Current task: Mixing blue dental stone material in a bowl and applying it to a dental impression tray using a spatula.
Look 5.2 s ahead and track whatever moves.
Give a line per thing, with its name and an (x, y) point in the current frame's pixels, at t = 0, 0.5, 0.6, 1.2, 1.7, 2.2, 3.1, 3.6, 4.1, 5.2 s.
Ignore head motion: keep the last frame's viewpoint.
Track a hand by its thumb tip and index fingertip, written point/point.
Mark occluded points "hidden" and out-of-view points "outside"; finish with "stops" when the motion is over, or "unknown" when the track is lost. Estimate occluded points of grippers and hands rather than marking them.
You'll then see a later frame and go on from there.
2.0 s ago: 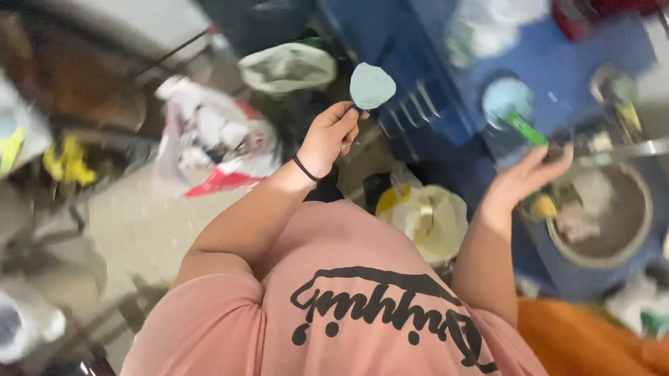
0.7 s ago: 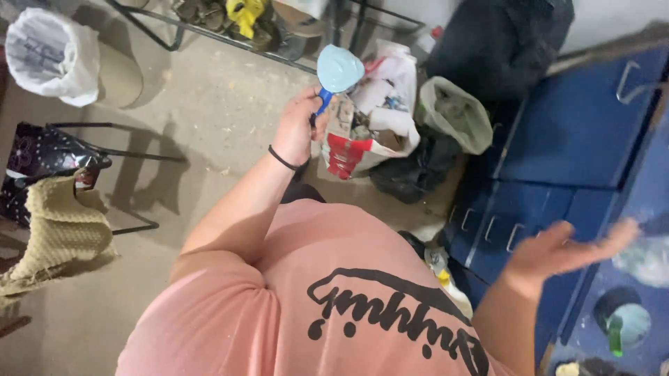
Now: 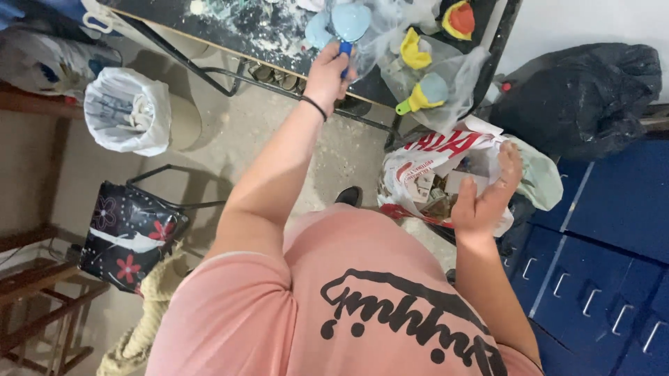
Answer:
yellow U-shaped dental impression tray: (414, 50) (414, 50) (414, 50) (414, 50) (416, 53) (431, 41) outside (567, 234) outside outside
left hand: (344, 55)/(354, 54) (356, 48)/(361, 51) (356, 46)/(357, 43) (404, 106)/(392, 102) (417, 74)/(407, 25) (433, 65)/(419, 10) outside (538, 232)/(525, 226) outside outside
right hand: (472, 178)/(502, 151) (469, 151)/(501, 123) (472, 146)/(506, 124) (483, 160)/(515, 138) (510, 185)/(537, 168) (513, 200)/(530, 185) outside outside outside outside

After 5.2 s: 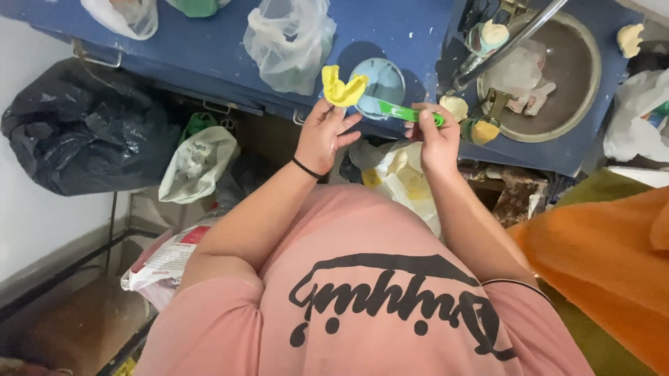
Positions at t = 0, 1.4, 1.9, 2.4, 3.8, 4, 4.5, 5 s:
yellow U-shaped dental impression tray: (342, 89) (366, 81) (362, 83) (361, 83) (354, 103) (362, 102) stops
green-handled spatula: (399, 111) (415, 116) (422, 120) (423, 117) (401, 96) (400, 92) stops
left hand: (340, 103)/(343, 95) (352, 104)/(357, 102) (345, 100)/(349, 98) (344, 99)/(346, 92) (338, 115)/(342, 116) (347, 115)/(350, 115) (353, 117)/(354, 121) (353, 115)/(352, 121)
right hand: (423, 112)/(415, 108) (426, 136)/(430, 129) (428, 135)/(429, 126) (426, 129)/(428, 118) (398, 96)/(403, 90) (403, 91)/(405, 88) (405, 90)/(405, 89) (403, 83)/(406, 84)

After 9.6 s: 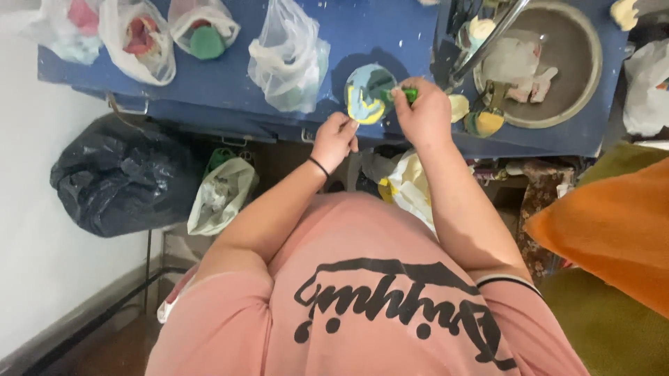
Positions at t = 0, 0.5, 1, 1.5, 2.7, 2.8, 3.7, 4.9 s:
yellow U-shaped dental impression tray: (364, 107) (362, 101) (365, 104) (364, 105) (362, 104) (364, 107) (368, 109) (345, 92)
green-handled spatula: (393, 94) (392, 87) (394, 89) (392, 93) (391, 91) (402, 90) (413, 117) (399, 101)
left hand: (354, 119)/(356, 124) (352, 119)/(355, 123) (354, 121)/(356, 125) (353, 119)/(355, 124) (352, 120)/(354, 124) (352, 121)/(354, 123) (357, 125)/(361, 127) (339, 106)/(341, 106)
right hand: (400, 87)/(401, 84) (399, 88)/(402, 84) (399, 87)/(401, 84) (399, 90)/(400, 87) (402, 90)/(404, 86) (409, 85)/(411, 81) (435, 111)/(429, 111) (400, 105)/(402, 95)

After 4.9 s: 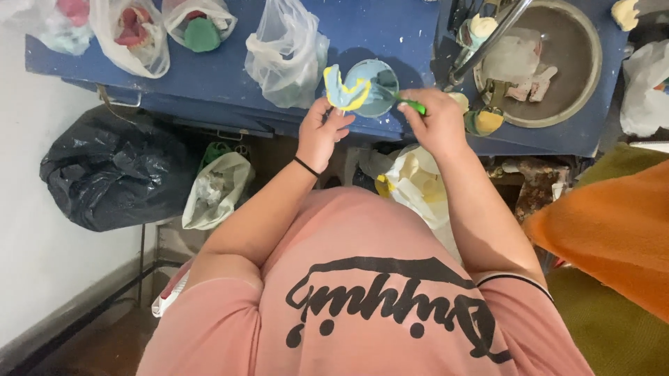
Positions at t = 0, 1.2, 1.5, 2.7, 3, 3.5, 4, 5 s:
yellow U-shaped dental impression tray: (345, 92) (336, 93) (328, 90) (373, 103) (372, 100) (373, 102) stops
green-handled spatula: (400, 101) (386, 119) (398, 109) (427, 126) (446, 123) (437, 130) (437, 119) (415, 125)
left hand: (339, 106)/(341, 105) (331, 105)/(334, 102) (322, 102)/(323, 100) (354, 116)/(353, 122) (353, 115)/(352, 121) (355, 117)/(352, 120) (356, 117)/(354, 121) (359, 120)/(359, 128)
right hand: (401, 105)/(403, 96) (410, 113)/(401, 115) (430, 109)/(418, 111) (435, 134)/(442, 128) (448, 137)/(454, 130) (448, 138)/(453, 134) (447, 130)/(454, 124) (423, 138)/(422, 132)

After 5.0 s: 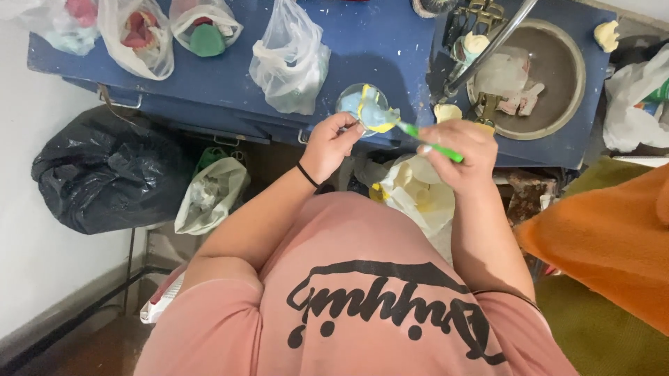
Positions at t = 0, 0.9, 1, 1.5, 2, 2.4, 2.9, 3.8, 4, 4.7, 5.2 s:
yellow U-shaped dental impression tray: (376, 112) (379, 114) (377, 114) (366, 108) (365, 106) (358, 106) (344, 116) (355, 121) stops
green-handled spatula: (414, 132) (424, 115) (416, 122) (432, 125) (441, 121) (420, 117) (379, 112) (384, 103) stops
left hand: (359, 127)/(359, 135) (360, 127)/(362, 134) (360, 127)/(361, 133) (352, 123)/(352, 127) (350, 120)/(349, 125) (342, 119)/(344, 125) (331, 130)/(332, 130) (343, 135)/(346, 135) stops
right hand: (421, 144)/(421, 138) (435, 118)/(435, 118) (435, 117)/(434, 118) (462, 124)/(460, 123) (459, 126)/(459, 122) (432, 125)/(433, 121) (386, 114)/(387, 108) (396, 95)/(396, 97) (398, 93)/(398, 94) (401, 94)/(402, 96) (403, 94)/(404, 96)

